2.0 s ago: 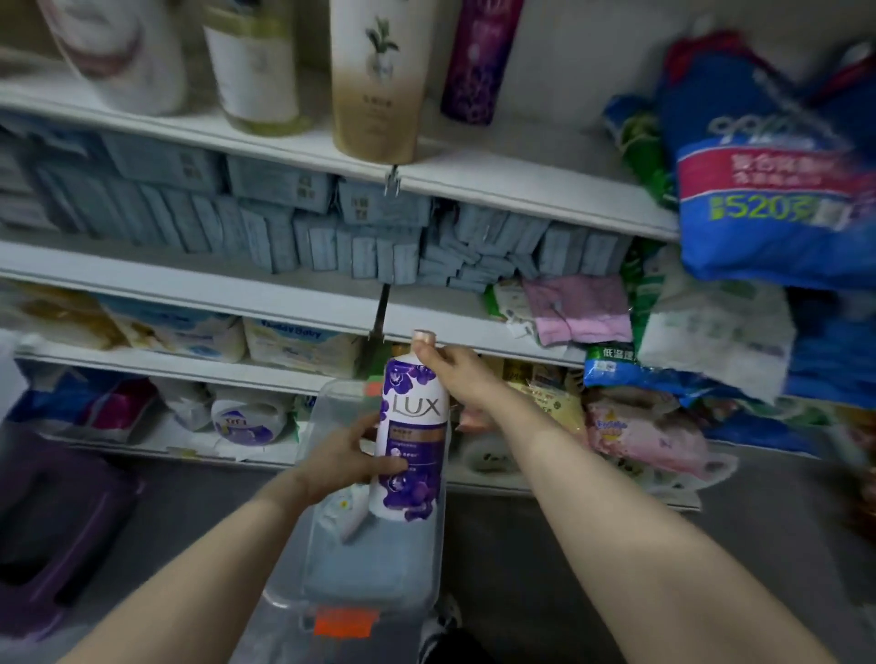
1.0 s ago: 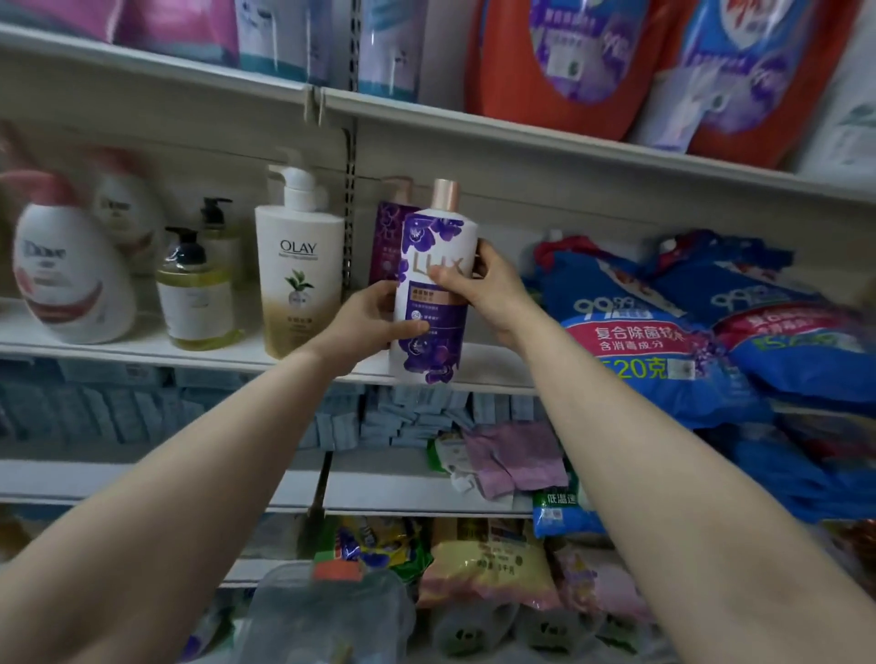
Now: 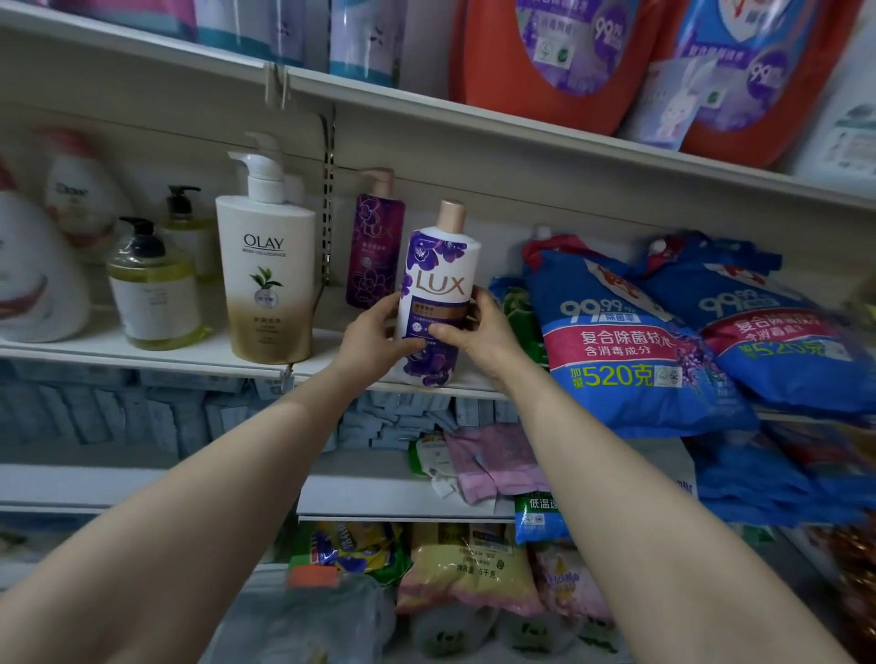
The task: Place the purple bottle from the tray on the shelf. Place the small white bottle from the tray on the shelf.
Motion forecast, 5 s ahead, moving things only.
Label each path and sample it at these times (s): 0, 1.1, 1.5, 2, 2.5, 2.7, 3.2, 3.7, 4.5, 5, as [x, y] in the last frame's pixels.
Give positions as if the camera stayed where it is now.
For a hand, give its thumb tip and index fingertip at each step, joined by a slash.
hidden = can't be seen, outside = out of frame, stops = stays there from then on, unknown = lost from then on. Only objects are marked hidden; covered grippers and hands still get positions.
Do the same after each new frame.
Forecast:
small white bottle with gold pump: outside outside outside outside outside outside outside [369, 622] [543, 364] [519, 288]
left hand: [425, 344]/[411, 296] [292, 657]/[292, 608] outside outside outside outside outside outside/[366, 624] [567, 414]/[531, 366] [530, 330]/[496, 303]
right hand: [432, 332]/[457, 292] [318, 637]/[342, 591] outside outside outside outside outside [376, 578]/[371, 590] [540, 332]/[542, 341] [512, 273]/[530, 270]

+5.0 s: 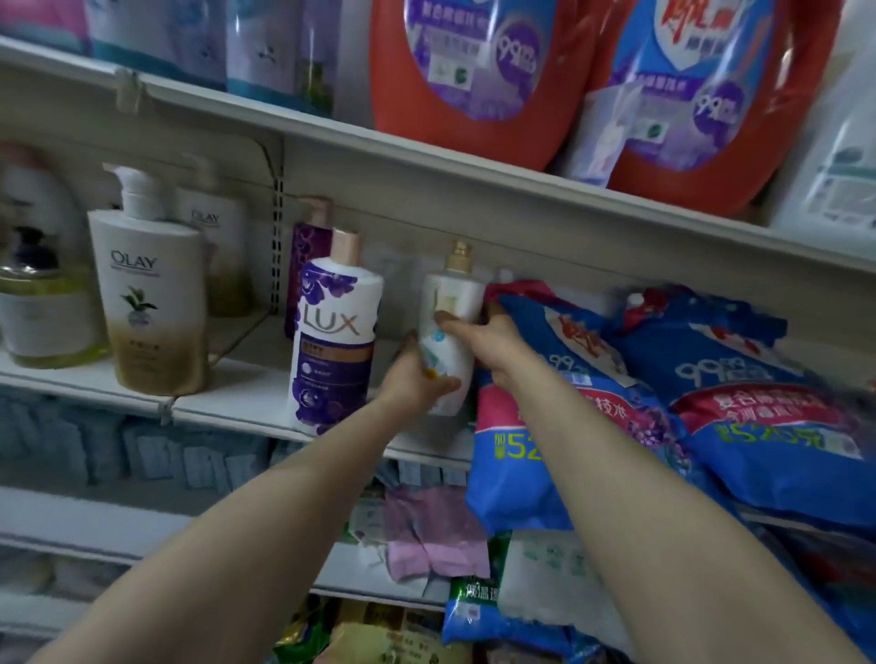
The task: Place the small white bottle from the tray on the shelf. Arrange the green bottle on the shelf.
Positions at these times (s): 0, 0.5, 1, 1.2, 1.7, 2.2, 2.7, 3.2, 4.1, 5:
small white bottle with gold pump: [448, 333] [435, 302] [436, 299] [437, 299] [426, 310] [426, 310] hidden hidden hidden hidden
left hand: [460, 382]/[430, 347] [444, 357]/[415, 322] [436, 350]/[415, 321] [442, 347]/[426, 327] [396, 378]/[398, 354] outside outside outside outside outside
right hand: [435, 315]/[460, 313] [421, 315]/[434, 303] [435, 313]/[446, 298] [440, 312]/[460, 295] [405, 308]/[401, 292] outside outside outside outside outside

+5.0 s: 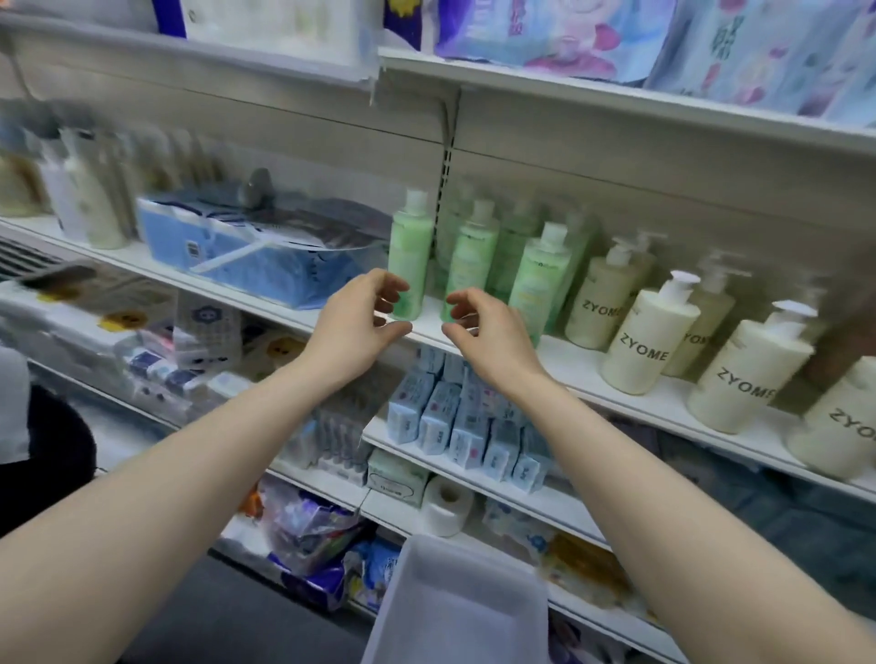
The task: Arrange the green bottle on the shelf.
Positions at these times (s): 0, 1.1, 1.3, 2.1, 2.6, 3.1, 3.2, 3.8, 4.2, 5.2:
green bottle with white cap: [408, 257] [421, 260] [428, 256] [421, 262] stops
green bottle with white cap: hidden [420, 200] [420, 200] [445, 206] [457, 209] [445, 209] [439, 211] [428, 229] stops
left hand: [410, 326]/[403, 291] [406, 305]/[405, 269] [417, 308]/[409, 272] [419, 180]/[427, 173] [447, 213]/[458, 195] [445, 222]/[451, 213] [439, 224]/[443, 213] [437, 174]/[442, 178] [443, 206]/[445, 188] [431, 177]/[435, 170]
right hand: [445, 323]/[446, 300] [417, 303]/[432, 281] [416, 307]/[430, 282] [459, 183]/[461, 170] [452, 190]/[468, 173] [438, 201]/[455, 186] [431, 201]/[448, 184] [450, 160]/[451, 166] [456, 187]/[461, 168] [437, 159]/[450, 164]

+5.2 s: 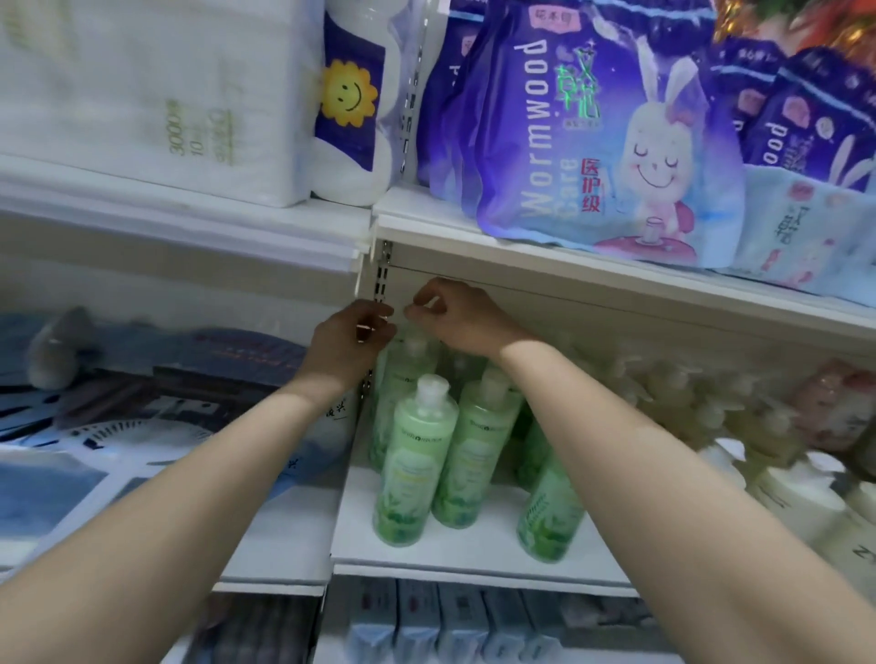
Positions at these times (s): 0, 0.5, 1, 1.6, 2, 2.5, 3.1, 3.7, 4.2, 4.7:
green bottle with white cap: [415, 463] [415, 463] [415, 463] [413, 450] [392, 444] [388, 462] stops
green bottle with white cap: [475, 449] [475, 449] [475, 449] [475, 449] [475, 449] [475, 449] [475, 449] [475, 449] [474, 468] [475, 470]
green bottle with white cap: [394, 393] [391, 398] [402, 466] [402, 466] [402, 430] [402, 397] [402, 367] hidden hidden hidden
left hand: [390, 325]/[390, 311] [397, 399]/[398, 363] [366, 368]/[364, 343] [413, 537]/[392, 472] [385, 528]/[369, 466] [364, 382]/[358, 336] [401, 372]/[402, 349] [408, 321]/[414, 292] [469, 431]/[469, 382] [477, 430]/[468, 394]
right hand: [403, 307]/[413, 305] [395, 368]/[401, 329] [422, 331]/[420, 305] [431, 502]/[457, 436] [409, 501]/[425, 440] [471, 355]/[447, 311] [439, 338]/[407, 329] [482, 352]/[462, 323] [492, 416]/[511, 366] [480, 426]/[501, 399]

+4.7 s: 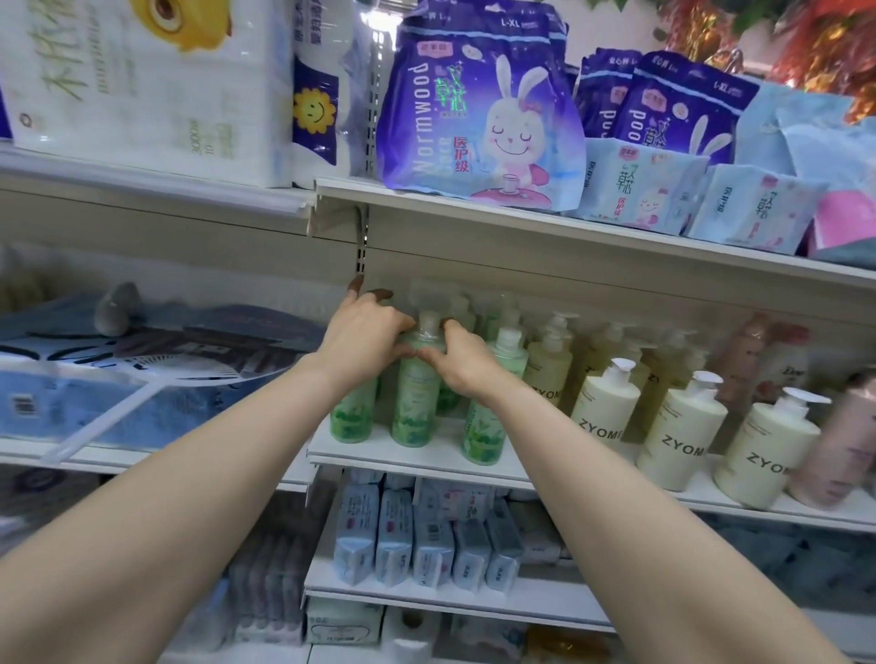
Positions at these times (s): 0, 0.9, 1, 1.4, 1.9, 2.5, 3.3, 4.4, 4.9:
green bottle with white cap: [453, 370] [451, 335] [451, 333] [439, 319] [418, 326] [422, 328] [422, 328] [419, 324] hidden
left hand: [414, 349]/[411, 326] [429, 300]/[442, 290] [427, 303]/[442, 296] [419, 311]/[431, 313] [409, 308]/[414, 311] [434, 276]/[433, 290] [406, 287]/[415, 293] [419, 316]/[425, 301] [411, 322]/[421, 320]
right hand: [416, 346]/[440, 333] [454, 323]/[449, 287] [459, 325]/[451, 287] [447, 329]/[440, 300] [433, 326]/[422, 298] [469, 298]/[457, 279] [440, 297]/[435, 285] [421, 319]/[429, 304] [419, 318]/[424, 305]

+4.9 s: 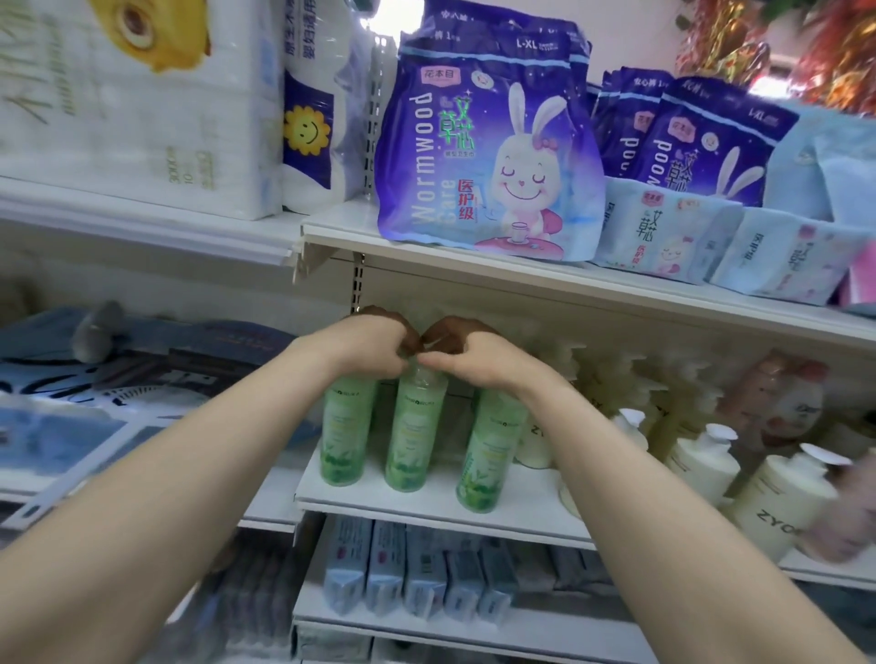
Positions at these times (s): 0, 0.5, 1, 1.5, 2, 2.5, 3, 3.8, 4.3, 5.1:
green bottle with white cap: [490, 392] [490, 392] [490, 392] [490, 392] [490, 392] [490, 392] [496, 361] [488, 368] stops
left hand: [407, 365]/[419, 360] [422, 404]/[411, 382] [461, 408]/[460, 338] [495, 427]/[499, 369] [492, 413]/[495, 364] [487, 351]/[507, 325] [490, 354]/[496, 350] [480, 324]/[492, 316] [476, 324]/[478, 334] [491, 370]/[479, 361]
right hand: [416, 362]/[422, 344] [412, 407]/[431, 372] [473, 363]/[478, 325] [496, 422]/[508, 365] [501, 417]/[509, 355] [530, 383]/[525, 331] [505, 383]/[503, 348] [519, 359]/[506, 315] [491, 338]/[487, 322] [479, 363]/[491, 342]

